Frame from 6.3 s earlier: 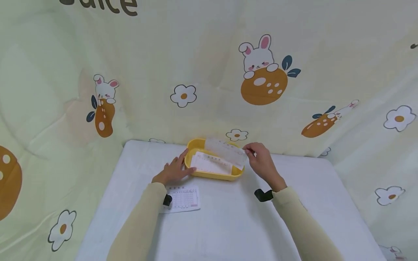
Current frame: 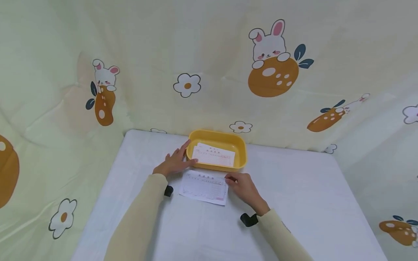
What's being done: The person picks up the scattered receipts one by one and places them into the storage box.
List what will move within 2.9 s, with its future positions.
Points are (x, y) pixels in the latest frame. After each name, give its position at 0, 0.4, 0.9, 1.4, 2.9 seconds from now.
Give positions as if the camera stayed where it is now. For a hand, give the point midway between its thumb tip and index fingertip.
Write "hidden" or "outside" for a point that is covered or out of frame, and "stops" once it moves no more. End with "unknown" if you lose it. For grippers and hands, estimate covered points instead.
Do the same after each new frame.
white receipt with dark printed grid: (204, 187) (220, 185) (235, 177) (235, 161) (214, 154)
right hand: (231, 179) (248, 178) (265, 171) (265, 159) (237, 146)

